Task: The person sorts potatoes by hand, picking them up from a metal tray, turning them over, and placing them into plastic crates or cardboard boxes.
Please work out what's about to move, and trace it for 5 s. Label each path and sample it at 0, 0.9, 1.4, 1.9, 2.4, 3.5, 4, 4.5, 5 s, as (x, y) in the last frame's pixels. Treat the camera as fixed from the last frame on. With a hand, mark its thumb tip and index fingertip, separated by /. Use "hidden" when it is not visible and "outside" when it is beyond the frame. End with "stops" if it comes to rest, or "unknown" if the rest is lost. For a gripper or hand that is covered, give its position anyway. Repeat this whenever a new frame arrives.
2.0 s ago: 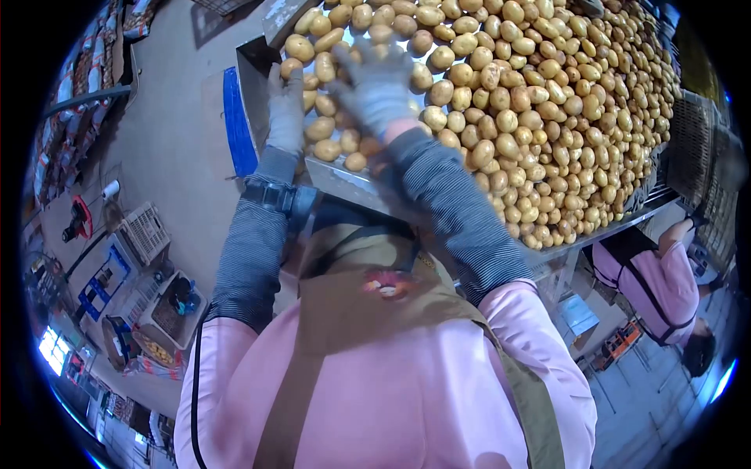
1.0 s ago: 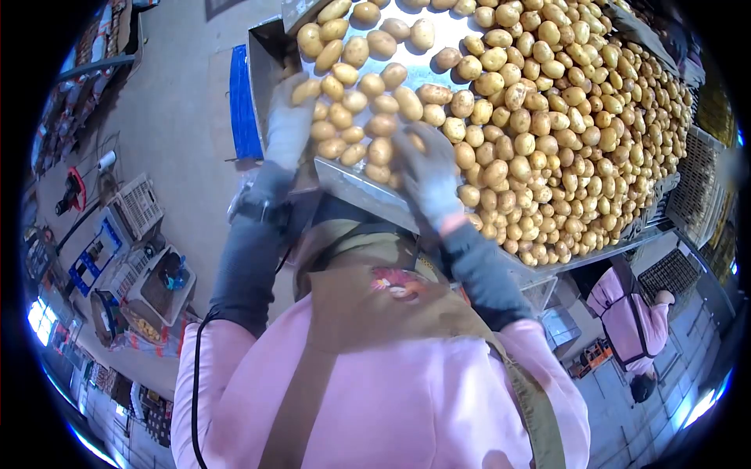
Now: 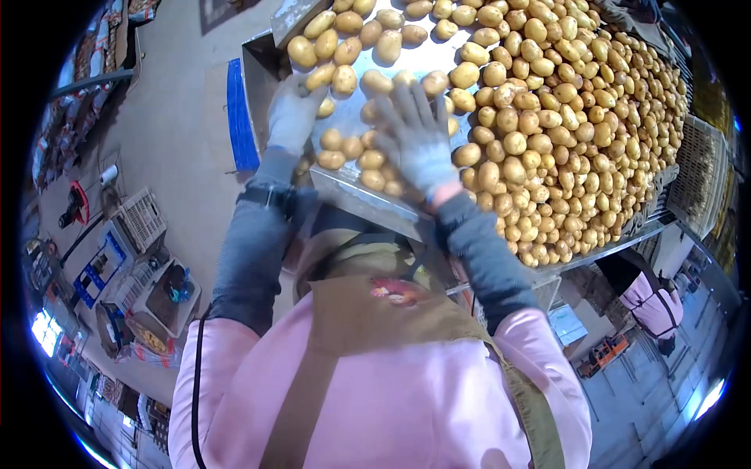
left hand: (322, 90)/(306, 82) (342, 36)/(346, 19) (337, 76)/(337, 56) (309, 108)/(326, 104) (344, 166)/(347, 154) (366, 101)/(362, 68) (351, 154)/(356, 133) (380, 89)/(392, 59) (384, 133)/(394, 106)
right hand: (390, 122)/(397, 87) (455, 45)/(467, 24) (385, 186)/(389, 152) (418, 183)/(419, 153) (481, 298)/(483, 287) (384, 62)/(389, 44) (473, 153)/(476, 150) (446, 155)/(444, 145) (477, 183)/(482, 170)

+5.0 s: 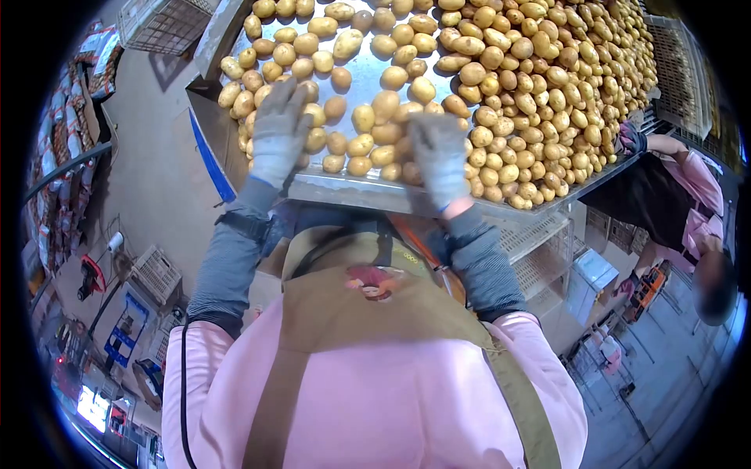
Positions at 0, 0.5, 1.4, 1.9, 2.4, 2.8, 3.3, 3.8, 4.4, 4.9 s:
pair of small potatoes: hidden hidden hidden hidden hidden (485, 234) (423, 200) (438, 257) hidden hidden
left hand: (312, 115)/(310, 89) (317, 109)/(317, 97) (320, 155)/(310, 160) (316, 122)/(321, 96) (366, 142)/(360, 105) (312, 176)/(319, 151) (360, 109)/(368, 77) (338, 167)/(330, 151) (359, 164)/(356, 161) (388, 184)/(390, 154)
right hand: (414, 130)/(415, 115) (441, 84)/(438, 87) (378, 154)/(383, 122) (334, 87)/(328, 58) (384, 165)/(382, 136) (500, 200)/(487, 215) (440, 164)/(405, 187) (442, 220)/(423, 229) (407, 168)/(434, 127) (422, 190)/(419, 168)

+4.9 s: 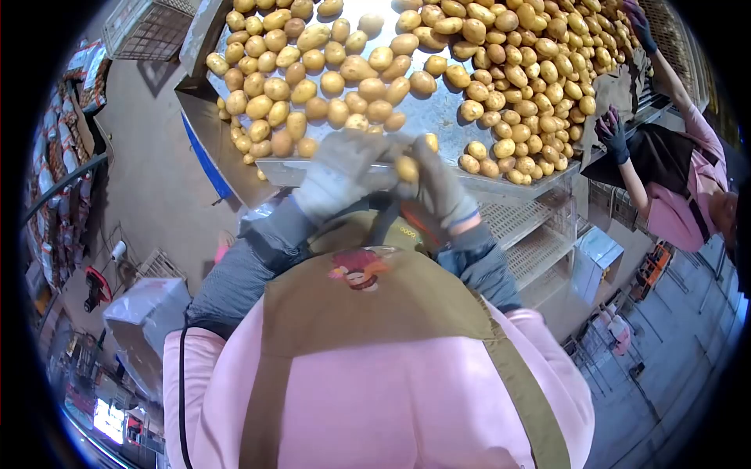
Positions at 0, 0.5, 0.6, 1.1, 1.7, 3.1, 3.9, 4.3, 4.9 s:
small yellow potato: (406, 169) (463, 226) (474, 252) hidden hidden hidden hidden hidden hidden
small yellow potato: hidden (426, 142) (426, 142) (426, 142) (499, 244) hidden hidden hidden hidden
left hand: (379, 162)/(379, 131) (452, 208)/(459, 191) (428, 185)/(435, 161) (370, 141)/(382, 126) (351, 66)/(352, 45) outside outside outside (353, 100)/(363, 63)
right hand: (414, 166)/(411, 145) (463, 218)/(471, 195) (469, 240)/(475, 221) (446, 98)/(459, 76) (500, 231)/(497, 227) (322, 37)/(322, 16) (387, 24)/outside (402, 10)/(392, 3) (465, 128)/(456, 117)

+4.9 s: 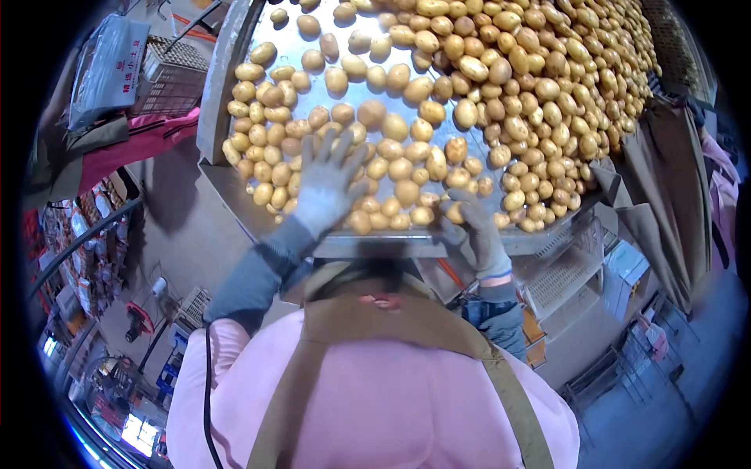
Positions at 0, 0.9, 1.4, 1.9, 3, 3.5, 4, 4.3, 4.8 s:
small yellow potato: (454, 213) (462, 277) (488, 303) hidden hidden hidden hidden hidden hidden
large yellow potato: hidden (420, 212) (390, 246) (362, 236) hidden hidden hidden hidden hidden
left hand: (362, 183)/(365, 147) (416, 234)/(420, 175) (391, 232)/(402, 235) (354, 236)/(372, 218) (262, 201)/(256, 191) (273, 205)/(263, 193) (360, 239)/(350, 206) (303, 223)/(300, 214) (293, 210)/(274, 196)
right hand: (461, 211)/(454, 199) (452, 271)/(449, 254) (497, 290)/(484, 294) (481, 242)/(481, 227) (316, 224)/(307, 211) (263, 161)/(255, 140) (370, 232)/(360, 205) (468, 293)/(471, 287) (331, 200)/(314, 174)

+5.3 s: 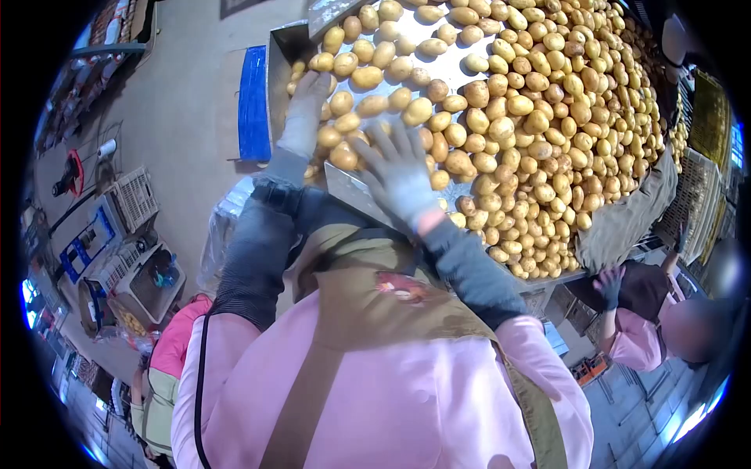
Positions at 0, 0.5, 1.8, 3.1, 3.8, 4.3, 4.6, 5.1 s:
cardboard box with blue tape: (284, 100) (295, 115) (289, 114) (273, 160) stops
left hand: (325, 80)/(326, 69) (278, 121)/(269, 116) (246, 136)/(229, 124) (375, 80)/(372, 68) (407, 111)/(409, 101) (470, 43)/(472, 36) (502, 57)/(502, 53) (506, 27)/(497, 12)
right hand: (366, 169)/(363, 139) (427, 38)/(439, 13) (383, 170)/(393, 132) (439, 127)/(453, 99) (486, 31)/(499, 14) (506, 172)/(514, 164) (552, 127)/(550, 131) (469, 123)/(459, 115)

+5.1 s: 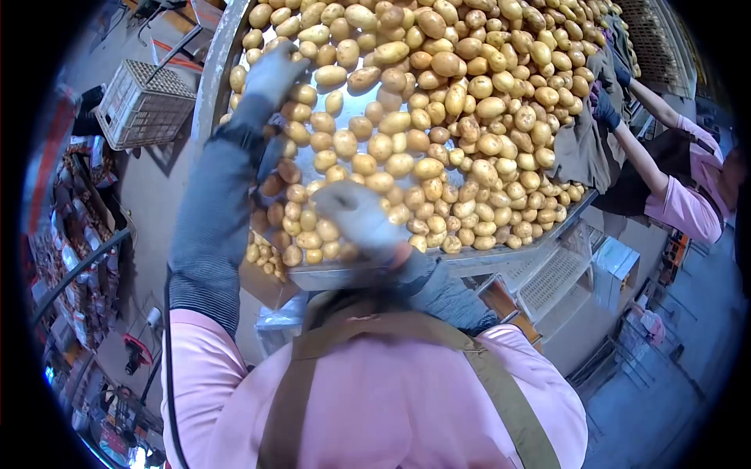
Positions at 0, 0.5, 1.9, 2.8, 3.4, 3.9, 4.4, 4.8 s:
handful of small potatoes: (343, 202) (426, 239) (487, 250) (483, 272) (479, 263) (496, 316) hidden hidden
left hand: (311, 64)/(298, 54) (376, 113)/(378, 92) (474, 167)/(470, 148) (465, 185)/(480, 173) (481, 181)/(481, 169) (470, 287)/(491, 273) (431, 217)/(443, 209) (446, 221)/(446, 212)
right hand: (328, 197)/(320, 193) (408, 251)/(412, 218) (505, 237)/(489, 220) (504, 264)/(489, 244) (504, 256)/(485, 232) (509, 311)/(505, 299) (497, 298)/(491, 291) (454, 265)/(463, 250)

